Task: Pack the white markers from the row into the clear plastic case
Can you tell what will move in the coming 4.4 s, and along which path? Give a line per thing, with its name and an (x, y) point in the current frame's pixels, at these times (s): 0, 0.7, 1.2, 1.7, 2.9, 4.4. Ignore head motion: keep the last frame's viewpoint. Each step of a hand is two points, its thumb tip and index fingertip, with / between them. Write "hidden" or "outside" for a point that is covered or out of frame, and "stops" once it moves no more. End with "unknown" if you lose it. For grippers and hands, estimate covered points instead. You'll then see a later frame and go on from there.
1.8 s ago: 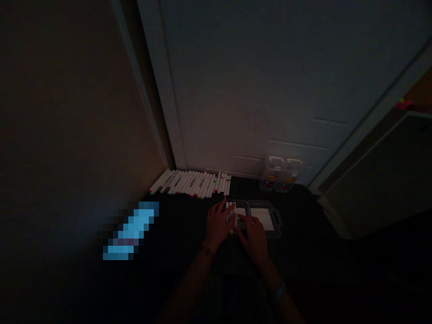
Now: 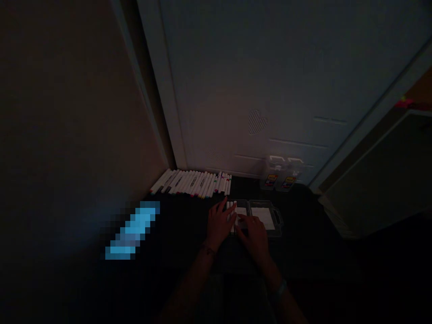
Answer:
left hand: (234, 215)/(237, 204) (233, 213)/(234, 203) (228, 213)/(232, 201) (228, 211)/(232, 202) (230, 211)/(233, 203) (223, 196)/(225, 188)
right hand: (239, 227)/(239, 216) (239, 227)/(235, 217) (241, 226)/(238, 215) (247, 224)/(243, 217) (235, 211)/(236, 208) (226, 186)/(235, 178)

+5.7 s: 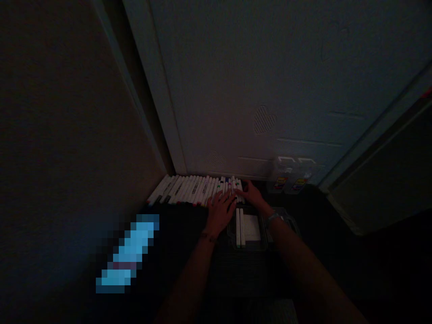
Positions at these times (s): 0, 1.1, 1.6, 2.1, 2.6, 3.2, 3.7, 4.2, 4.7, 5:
white marker: (240, 188) (240, 188) (244, 191) (242, 191) (243, 191) (245, 191) (254, 187) (259, 232) (271, 243) (270, 245)
left hand: (235, 203)/(237, 195) (231, 201)/(232, 192) (232, 202)/(233, 194) (232, 203)/(234, 194) (234, 204)/(236, 195) (233, 203)/(235, 195) (235, 203)/(238, 193) (246, 201)/(245, 189) (245, 209)/(246, 199) (237, 218)/(244, 206)
right hand: (236, 191)/(242, 182) (240, 190)/(244, 181) (241, 189)/(244, 182) (241, 189)/(243, 183) (242, 190)/(245, 183) (244, 190)/(247, 180) (250, 184)/(245, 182) (253, 225)/(246, 218) (266, 241)/(261, 229) (263, 240)/(259, 229)

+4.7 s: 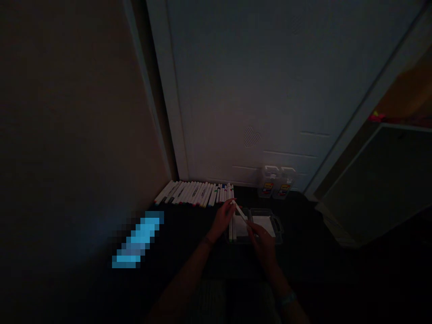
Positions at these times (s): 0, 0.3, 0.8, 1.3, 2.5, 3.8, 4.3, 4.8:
white marker: (244, 218) (244, 223) (238, 225) stops
left hand: (235, 207)/(237, 200) (228, 215)/(234, 205) (231, 219)/(238, 211) (234, 221)/(240, 214) (235, 223)/(241, 215) (237, 225)/(241, 215) (236, 225)/(241, 215) (234, 224)/(239, 212)
right hand: (251, 233)/(247, 224) (249, 233)/(246, 224) (241, 241)/(239, 233) (238, 242)/(237, 234) (241, 239)/(238, 233) (243, 236)/(241, 223) (243, 236)/(239, 224) (241, 236)/(237, 227)

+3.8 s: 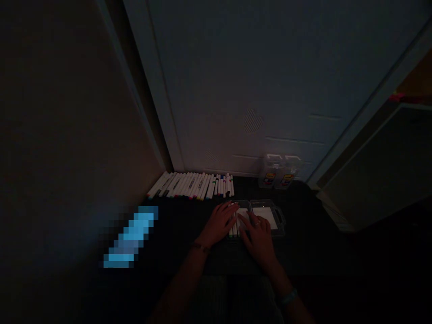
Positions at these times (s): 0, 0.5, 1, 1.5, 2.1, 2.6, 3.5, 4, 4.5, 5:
white marker with green band: (232, 185) (232, 185) (232, 185) (232, 185) (239, 184) (245, 205) stops
left hand: (237, 218)/(241, 208) (236, 218)/(241, 208) (234, 217)/(238, 204) (234, 218)/(238, 209) (233, 217)/(238, 209) (228, 196)/(230, 184) (230, 203)/(228, 204) (225, 204)/(226, 207) stops
right hand: (243, 230)/(241, 216) (244, 229)/(239, 218) (241, 230)/(237, 220) (239, 190)/(236, 184) (243, 187)/(240, 181) (249, 218)/(247, 203) (258, 207)/(253, 205) (256, 210)/(250, 205) (258, 208)/(253, 205) (258, 208)/(255, 207)

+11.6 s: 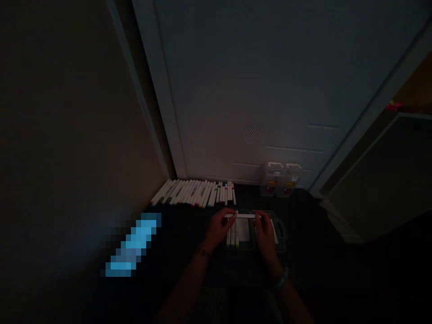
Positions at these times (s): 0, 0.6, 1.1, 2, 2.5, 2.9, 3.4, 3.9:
white marker with green band: (243, 216) (239, 219) (239, 217) (237, 218) (238, 217) (237, 219) (237, 219) (252, 209)
left hand: (235, 217)/(236, 215) (234, 218)/(228, 219) (234, 215)/(230, 218) (234, 216)/(226, 219) (232, 214)/(230, 217) (231, 215)/(227, 219) (228, 212)/(229, 216) (231, 217)/(235, 214)
right hand: (258, 217)/(255, 213) (250, 222)/(246, 218) (252, 221)/(248, 216) (249, 223)/(244, 219) (252, 220)/(248, 216) (249, 222)/(244, 218) (250, 222)/(246, 219) (263, 218)/(260, 213)

